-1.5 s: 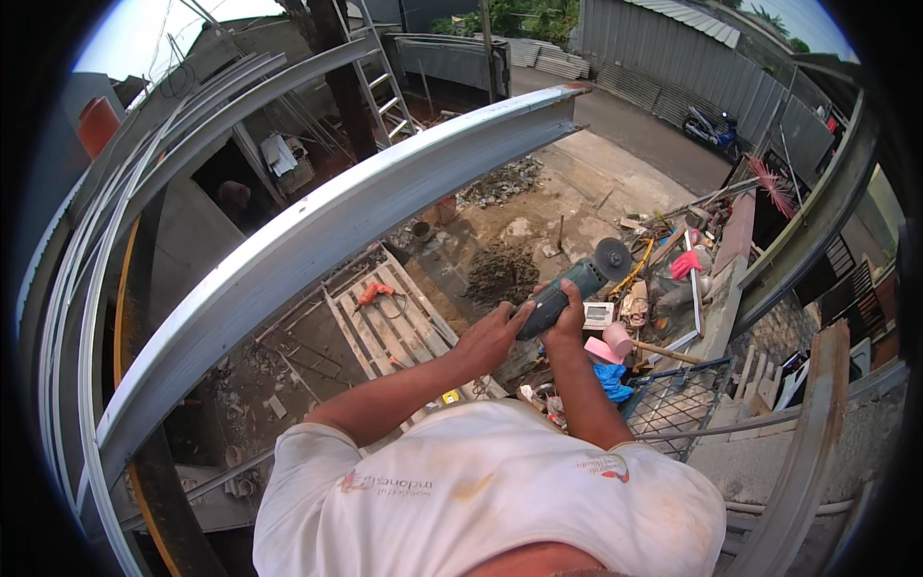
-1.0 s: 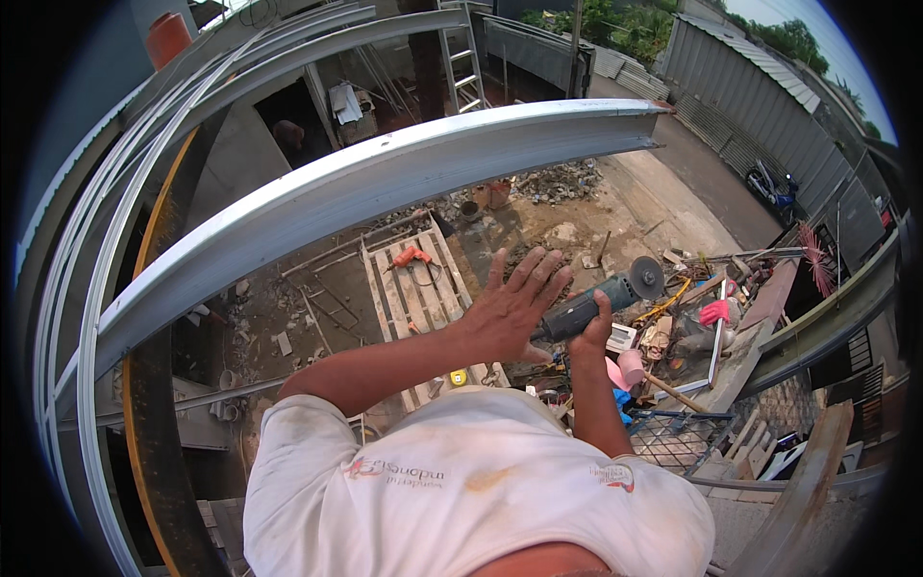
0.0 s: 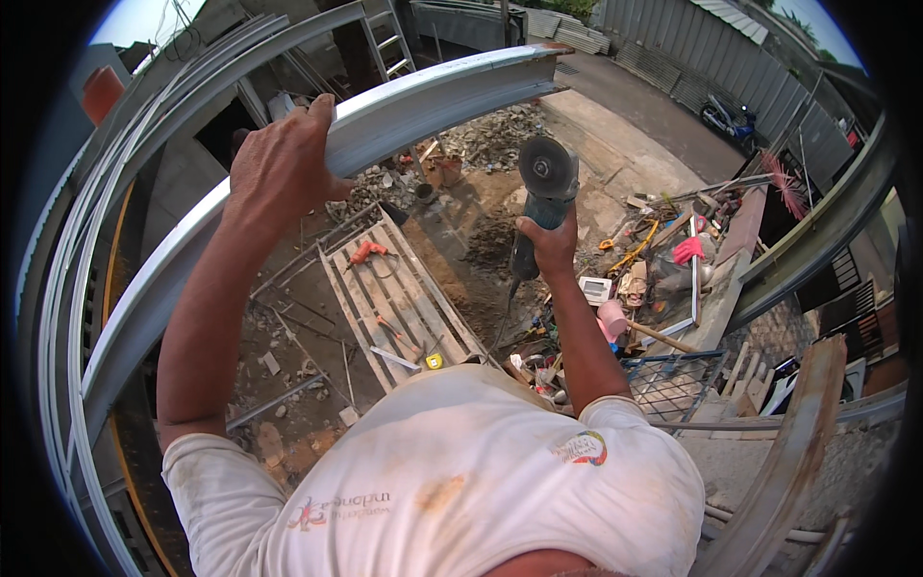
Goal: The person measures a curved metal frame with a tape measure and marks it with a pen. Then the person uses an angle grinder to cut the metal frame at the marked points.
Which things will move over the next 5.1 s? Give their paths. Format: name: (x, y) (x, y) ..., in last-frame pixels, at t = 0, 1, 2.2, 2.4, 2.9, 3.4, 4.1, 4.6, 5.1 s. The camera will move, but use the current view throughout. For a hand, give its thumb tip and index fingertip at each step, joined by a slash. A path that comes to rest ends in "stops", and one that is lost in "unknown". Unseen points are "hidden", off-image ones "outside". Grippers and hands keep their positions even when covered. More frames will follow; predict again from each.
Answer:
teal angle grinder: (542, 205) (546, 139) (550, 131) (550, 129) (553, 129) (555, 127) (561, 121) (567, 115) (573, 107)
left hand: (335, 195)/(324, 101) (337, 191)/(325, 119) (338, 187)/(325, 126) (339, 188)/(326, 127) (340, 186)/(326, 128) (343, 186)/(325, 129) (345, 188)/(330, 128) stops
right hand: (521, 220)/(548, 188) (522, 161)/(550, 131) (527, 154)/(555, 126) (526, 153)/(555, 124) (529, 152)/(559, 122) (531, 152)/(559, 120) (539, 146)/(563, 117) (546, 143)/(568, 112) (559, 137)/(575, 106)

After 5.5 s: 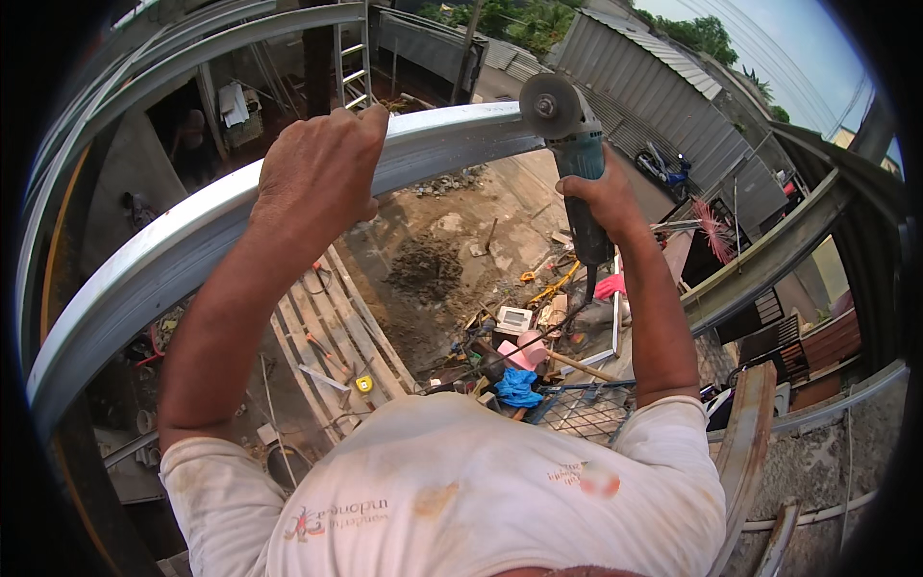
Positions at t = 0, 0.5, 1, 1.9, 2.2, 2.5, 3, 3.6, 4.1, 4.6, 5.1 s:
teal angle grinder: (575, 157) (578, 150) (580, 145) (581, 139) (580, 137) (579, 135) (580, 134) (580, 133) (580, 133) (580, 133) (617, 174)
left hand: (358, 195)/(358, 132) (358, 190)/(357, 134) (360, 186)/(357, 136) (357, 196)/(358, 139) (361, 198)/(361, 138) (363, 198)/(362, 136) (355, 171)/(361, 138) (364, 195)/(363, 134) (365, 193)/(364, 135) (362, 193)/(363, 134) (355, 203)/(356, 139)
right hand: (563, 184)/(574, 152) (567, 181)/(578, 147) (571, 177)/(583, 141) (571, 170)/(580, 136) (570, 168)/(578, 131) (569, 167)/(578, 132) (569, 168)/(578, 133) (572, 167)/(579, 132) (572, 166)/(581, 130) (572, 166)/(580, 128) (594, 190)/(609, 165)

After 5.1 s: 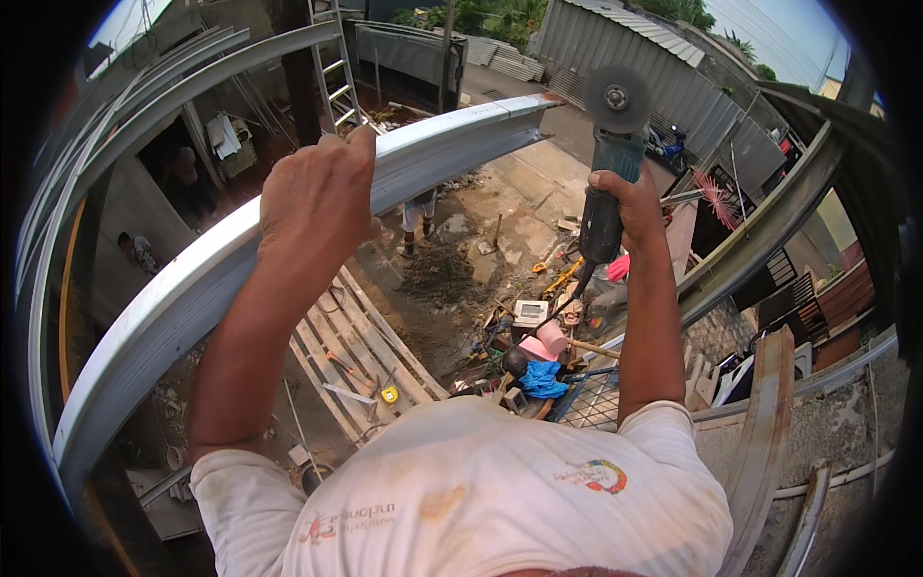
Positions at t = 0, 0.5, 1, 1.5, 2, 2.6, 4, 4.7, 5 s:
teal angle grinder: (614, 159) (537, 222) (522, 219) (527, 214) (530, 210) (530, 209) (529, 208) stops
left hand: (358, 222)/(350, 159) (345, 233)/(341, 150) (336, 228)/(338, 145) (329, 224)/(339, 145) (330, 229)/(341, 139) (330, 232)/(341, 134) (330, 233)/(338, 147) (341, 232)/(340, 149) (343, 229)/(345, 149)
right hand: (593, 178)/(606, 151) (517, 241)/(536, 210) (506, 237)/(529, 205) (509, 232)/(533, 199) (512, 228)/(538, 194) (513, 228)/(540, 193) (510, 229)/(543, 191) (505, 229)/(533, 195) (501, 224)/(528, 191)

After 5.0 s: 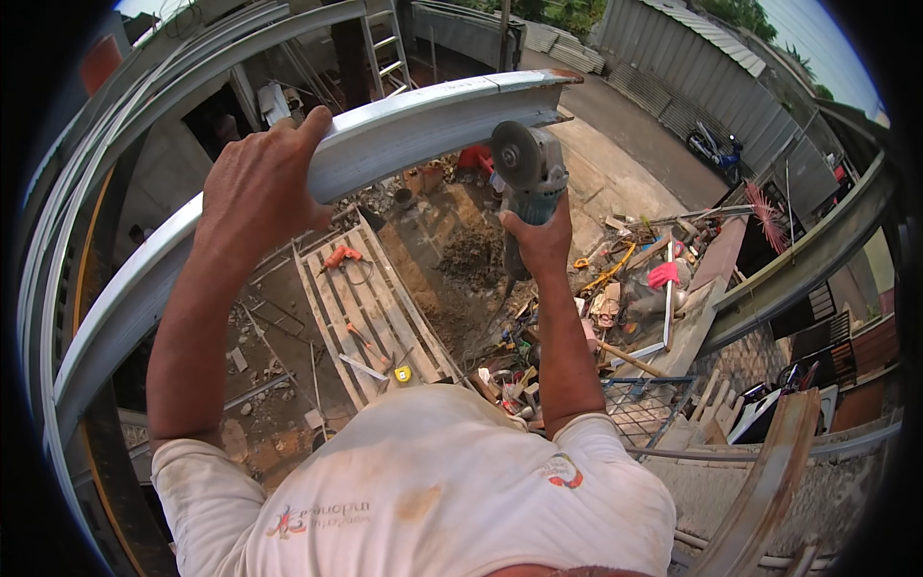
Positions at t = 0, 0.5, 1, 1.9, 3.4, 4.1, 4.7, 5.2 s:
teal angle grinder: (532, 198) (525, 205) (521, 206) (520, 202) (513, 198) stops
right hand: (505, 215)/(542, 182) (498, 221)/(538, 188) (494, 220)/(532, 191) (490, 217)/(531, 185) (484, 213)/(526, 180) stops

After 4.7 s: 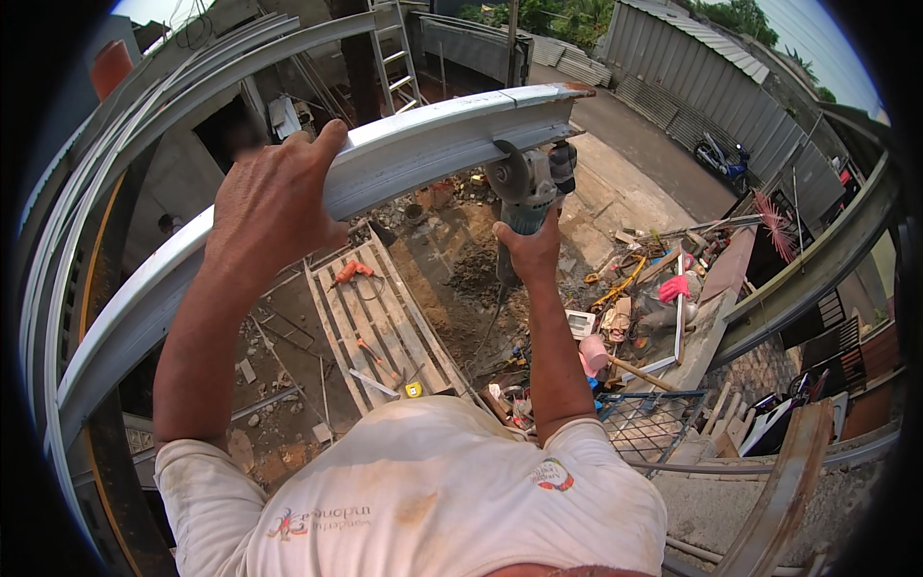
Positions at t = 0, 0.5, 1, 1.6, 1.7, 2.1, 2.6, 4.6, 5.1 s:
teal angle grinder: (525, 209) (526, 208) (539, 238) (562, 287) (556, 286) (538, 300) (536, 310) (554, 351) (528, 326)
left hand: (328, 234)/(330, 149) (329, 235)/(329, 150) (324, 229)/(325, 148) (467, 348)/(462, 298) (476, 350)/(469, 304) (473, 349)/(470, 314) (481, 361)/(473, 323) unknown
right hand: (497, 226)/(536, 194) (496, 225)/(536, 192) (515, 250)/(550, 220) (554, 279)/(547, 277) (547, 281)/(538, 280) (537, 287)/(530, 287) (530, 302)/(531, 302) (555, 336)/(555, 341) (533, 313)/(531, 319)

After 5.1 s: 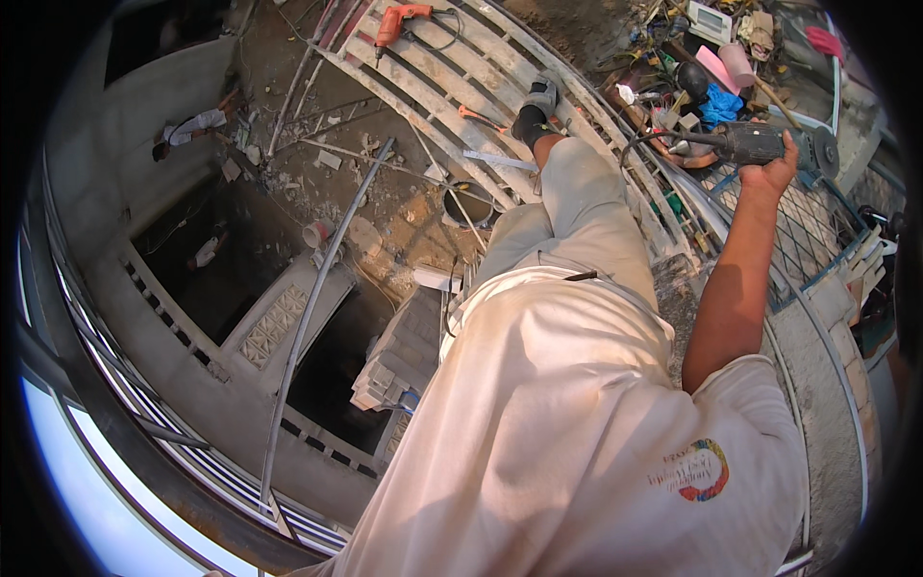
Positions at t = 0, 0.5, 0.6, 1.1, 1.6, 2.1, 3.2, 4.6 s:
teal angle grinder: (772, 146) (778, 122) (777, 101) (774, 40) (804, 36) hidden hidden hidden
right hand: (785, 135)/(770, 126) (785, 104)/(770, 102) (782, 85)/(767, 85) (765, 22)/(762, 31) unknown

